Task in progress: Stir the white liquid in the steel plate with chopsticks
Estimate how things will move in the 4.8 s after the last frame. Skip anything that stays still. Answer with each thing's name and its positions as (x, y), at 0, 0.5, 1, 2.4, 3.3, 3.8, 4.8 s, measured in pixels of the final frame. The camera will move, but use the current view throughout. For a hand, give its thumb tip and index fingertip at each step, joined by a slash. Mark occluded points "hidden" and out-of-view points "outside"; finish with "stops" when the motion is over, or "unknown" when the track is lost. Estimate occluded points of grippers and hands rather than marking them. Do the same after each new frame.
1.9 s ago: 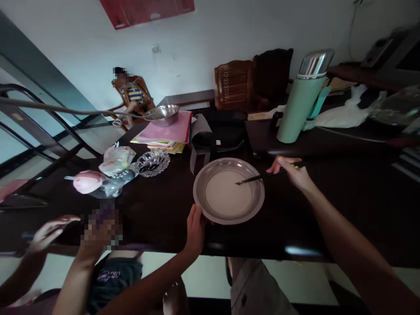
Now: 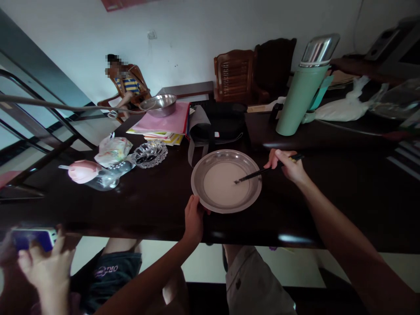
pair of black chopsticks: (268, 170) (259, 176) (250, 172) (259, 176) (252, 172) (260, 168) (255, 166)
right hand: (271, 154)/(267, 171) (265, 161)/(264, 175) (258, 164)/(258, 174) (264, 159)/(264, 174) (259, 162)/(259, 173) (266, 153)/(265, 169) (256, 149)/(257, 162)

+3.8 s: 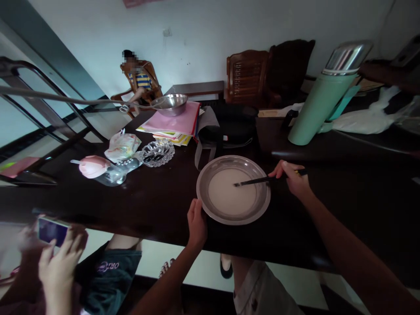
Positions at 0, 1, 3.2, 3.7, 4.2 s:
right hand: (278, 164)/(275, 180) (268, 159)/(267, 172) (273, 155)/(275, 168) (274, 154)/(275, 168) (269, 160)/(270, 171)

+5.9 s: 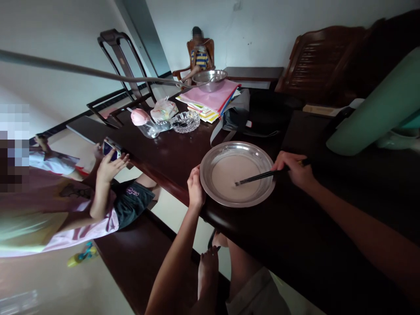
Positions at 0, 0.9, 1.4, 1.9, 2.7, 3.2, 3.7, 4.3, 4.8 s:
pair of black chopsticks: (272, 172) (277, 165) (266, 174) (276, 166) (269, 175) (271, 166) (272, 174) (277, 170) (274, 175)
left hand: (197, 167)/(205, 165) (198, 167)/(205, 166) (198, 168)/(206, 166) (198, 168)/(206, 167) (198, 168)/(206, 167) (198, 168)/(205, 166) (198, 168)/(206, 166) (204, 169)/(210, 163) (208, 176)/(210, 165)
right hand: (281, 153)/(279, 169) (284, 153)/(281, 168) (277, 159)/(275, 172) (281, 154)/(279, 169) (276, 159)/(275, 172) (279, 155)/(277, 169) (279, 157)/(277, 172) (284, 152)/(283, 169) (288, 161)/(284, 176)

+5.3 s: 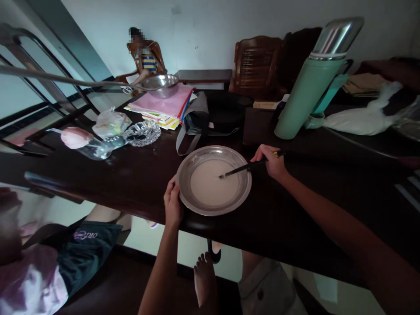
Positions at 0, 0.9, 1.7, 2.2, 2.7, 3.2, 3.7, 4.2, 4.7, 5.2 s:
pair of black chopsticks: (252, 164) (245, 164) (247, 163) (243, 166) (255, 165) (238, 179) (252, 166) (257, 174) (242, 173) (257, 172)
left hand: (179, 183)/(182, 177) (188, 248)/(196, 241) (202, 269)/(206, 255) unknown
right hand: (258, 145)/(257, 163) (252, 150)/(252, 164) (255, 149)/(254, 163) (251, 152)/(251, 166) (256, 151)/(256, 167) (246, 163)/(248, 176) (256, 158)/(256, 172) (260, 155)/(260, 172) (251, 164)/(252, 176) (259, 158)/(259, 173)

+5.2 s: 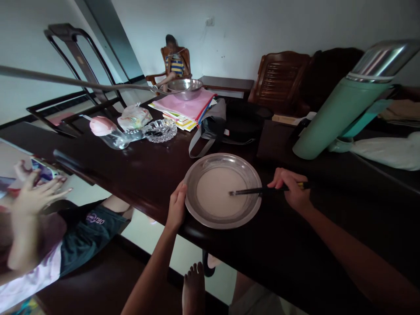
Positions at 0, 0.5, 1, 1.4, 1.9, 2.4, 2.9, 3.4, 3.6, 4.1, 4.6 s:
pair of black chopsticks: (270, 189) (252, 191) (269, 185) (267, 190) (254, 185) (264, 191) (255, 184) (264, 192) (260, 182) (259, 192) (262, 182)
right hand: (274, 174)/(272, 190) (263, 181)/(263, 193) (274, 172)/(271, 189) (271, 174)/(269, 191) (263, 178)/(263, 190) (269, 175)/(268, 190) (265, 178)/(264, 190) (269, 176)/(268, 191) (267, 176)/(265, 189) (266, 177)/(265, 192) (267, 175)/(266, 188)

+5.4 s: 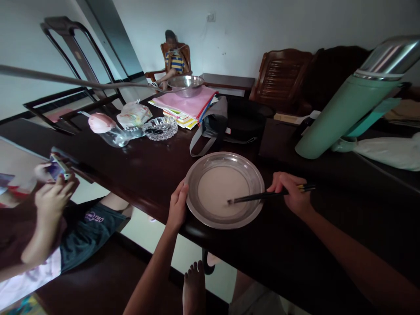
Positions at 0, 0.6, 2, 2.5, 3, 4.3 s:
pair of black chopsticks: (271, 194) (270, 185) (265, 185) (260, 194) (267, 185) (261, 189)
right hand: (275, 175)/(273, 193) (276, 176)/(272, 192) (273, 177)/(269, 192) (268, 181)/(267, 194) (272, 176)/(270, 191) (270, 179)/(269, 194)

